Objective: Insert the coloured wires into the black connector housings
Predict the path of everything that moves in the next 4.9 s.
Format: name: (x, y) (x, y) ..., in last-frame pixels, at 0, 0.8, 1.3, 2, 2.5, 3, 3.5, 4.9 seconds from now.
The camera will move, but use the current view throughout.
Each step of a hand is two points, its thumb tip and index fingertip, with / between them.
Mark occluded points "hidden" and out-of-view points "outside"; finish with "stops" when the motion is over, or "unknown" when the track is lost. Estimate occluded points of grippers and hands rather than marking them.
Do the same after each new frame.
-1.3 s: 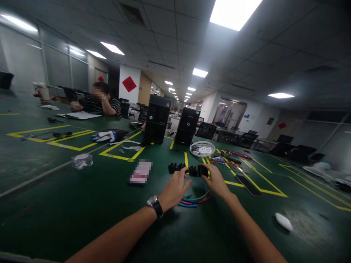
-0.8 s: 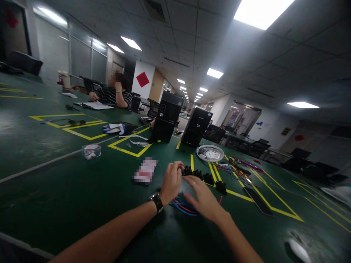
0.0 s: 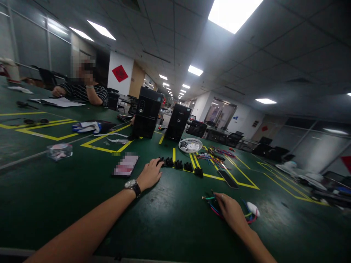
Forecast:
black connector housing: (199, 172) (198, 167) (162, 168) (162, 167) (164, 170) (165, 172) (167, 170) hidden
black connector housing: (161, 161) (158, 162) hidden hidden (181, 165) stops
short blue wire: hidden hidden hidden hidden (179, 182) hidden hidden (156, 175)
red wire: (218, 213) hidden hidden hidden (230, 222) stops
blue wire: (216, 210) hidden hidden hidden (226, 215) stops
green and yellow wire: (247, 216) hidden hidden hidden (235, 214) stops
left hand: (161, 172)/(165, 163) (164, 164)/(167, 159) (157, 156)/(166, 161) (159, 157)/(165, 160) (162, 160)/(166, 162) (165, 163)/(169, 165) (167, 163)/(169, 163) unknown
right hand: (218, 199)/(214, 195) (195, 170)/(196, 164) (162, 174)/(160, 162) (173, 170)/(171, 168) (172, 171)/(171, 168) (171, 172)/(168, 171) (171, 171)/(168, 165) (160, 177)/(155, 176)

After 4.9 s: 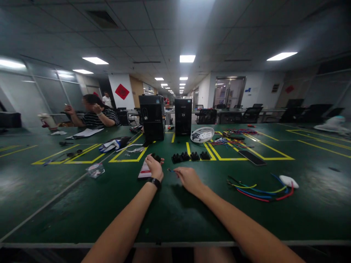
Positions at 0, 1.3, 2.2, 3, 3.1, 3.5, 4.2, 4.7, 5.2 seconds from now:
black connector housing: (205, 156) (216, 155) (178, 159) (178, 159) (178, 160) (179, 161) (179, 163) (177, 158) (160, 158)
short blue wire: (173, 171) (184, 179) stops
red wire: (261, 199) (261, 199) hidden (219, 182) (219, 182) (219, 182) (219, 184) (221, 179) (224, 174)
right hand: (177, 172)/(172, 172) (222, 156)/(218, 153) (243, 177)/(237, 173) (186, 165)/(183, 162) (186, 166)/(182, 163) (186, 168)/(182, 167) (185, 169)/(179, 168) (186, 164)/(188, 171) (191, 162)/(187, 163)

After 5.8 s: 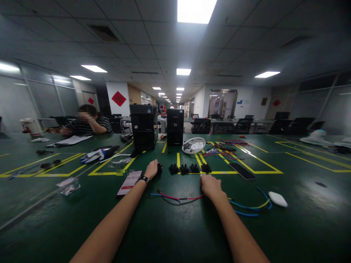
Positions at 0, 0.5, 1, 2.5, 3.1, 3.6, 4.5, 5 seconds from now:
black connector housing: (174, 169) (177, 168) (182, 169) stops
black connector housing: (206, 169) (195, 168) (168, 175) (170, 176) (162, 173) (158, 172) (168, 181) (161, 169)
yellow wire: hidden hidden (188, 205) hidden hidden hidden (164, 210) (164, 210)
left hand: (157, 159)/(161, 165) (177, 171)/(177, 160) (176, 184)/(171, 168) (163, 170)/(166, 164) (154, 165)/(160, 167) (148, 164)/(153, 160) (159, 167)/(164, 169) (156, 170)/(158, 165)
right hand: (207, 183)/(203, 183) (198, 165)/(193, 162) (173, 181)/(174, 178) (169, 181)/(174, 180) (163, 183)/(167, 194) (160, 186)/(158, 194) (167, 188)/(161, 174) (177, 170)/(176, 158)

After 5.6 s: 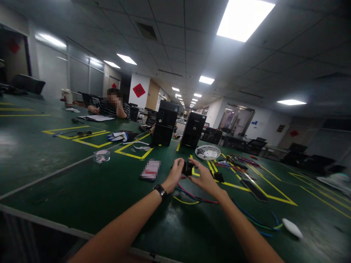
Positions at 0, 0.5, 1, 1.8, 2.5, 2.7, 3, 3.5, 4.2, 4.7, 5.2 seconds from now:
black connector housing: (209, 174) (209, 174) (209, 174) (209, 174) (209, 174) (209, 174) (209, 174) (209, 174) (209, 174) (202, 172) (194, 169)
black connector housing: (188, 169) (187, 172) (187, 173) (187, 174) (188, 173) (189, 172) (190, 172) (183, 169) (191, 176) (198, 167) (198, 167)
blue wire: (262, 233) (262, 233) (232, 194) (196, 191) (200, 195) (201, 199) (203, 201) (194, 192) (189, 200) stops
left hand: (184, 162)/(186, 161) (185, 165)/(189, 164) (184, 163)/(188, 164) (184, 165)/(189, 166) (183, 164)/(189, 164) (186, 165)/(192, 165) (187, 165)/(191, 165) (186, 163)/(188, 166) (187, 163)/(190, 166) (198, 188)/(200, 184) (188, 165)/(192, 166)
right hand: (191, 176)/(190, 158) (233, 199)/(231, 197) (228, 176)/(228, 175) (190, 177)/(191, 177) (191, 177)/(196, 174) (190, 178)/(196, 179) (189, 177)/(196, 179) (188, 182)/(187, 188) (191, 180)/(191, 165) (206, 171)/(205, 160) (194, 173)/(194, 158)

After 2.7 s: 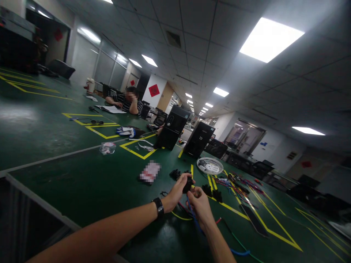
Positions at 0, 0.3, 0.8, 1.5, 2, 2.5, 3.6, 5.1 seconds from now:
black connector housing: (207, 190) (207, 190) (207, 190) (207, 190) (200, 185) (193, 180) (183, 185) (186, 186)
black connector housing: (188, 184) (188, 184) (181, 178) (187, 188) (196, 180) stops
blue wire: (195, 218) (197, 220) (189, 207) (183, 215) stops
blue wire: (240, 254) (240, 254) (240, 254) (240, 254) (240, 254) (240, 254) (188, 215) (186, 211)
left hand: (186, 176)/(192, 177) (187, 176)/(191, 176) (186, 173)/(188, 177) (187, 173)/(190, 176) (194, 202)/(196, 199) (188, 176)/(192, 178) (182, 172)/(186, 176) (186, 176)/(192, 176)
right hand: (187, 190)/(194, 192) (187, 189)/(193, 193) (185, 194)/(182, 201) (188, 193)/(191, 177) (205, 185)/(205, 173) (193, 186)/(196, 170) (184, 192)/(185, 199) (187, 194)/(189, 201)

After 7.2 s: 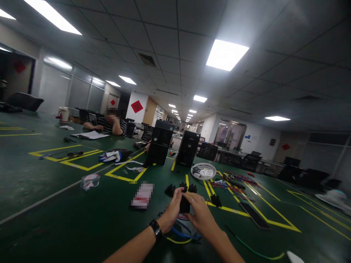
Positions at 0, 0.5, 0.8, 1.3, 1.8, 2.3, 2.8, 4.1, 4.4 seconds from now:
black connector housing: (185, 205) (203, 196) stops
black connector housing: (216, 200) (216, 201) (217, 201) (181, 204) (177, 202) (177, 198) (178, 199) (180, 193) (181, 191)
green and yellow wire: (252, 251) (252, 251) (252, 251) (252, 251) (233, 236) (222, 232) (205, 226) (204, 250) (202, 243)
left hand: (178, 190)/(183, 188) (196, 232)/(193, 229) (199, 226)/(200, 215) (176, 188)/(186, 194) (173, 185)/(182, 191) (174, 188)/(180, 187) (175, 190)/(180, 188) (177, 183)/(175, 176) (174, 179)/(175, 174)
right hand: (190, 212)/(185, 192) (207, 196)/(206, 186) (217, 205)/(213, 194) (203, 217)/(198, 200) (235, 243)/(230, 236) (192, 211)/(191, 213) (182, 205)/(184, 208) (183, 202)/(180, 215) (180, 200)/(177, 213)

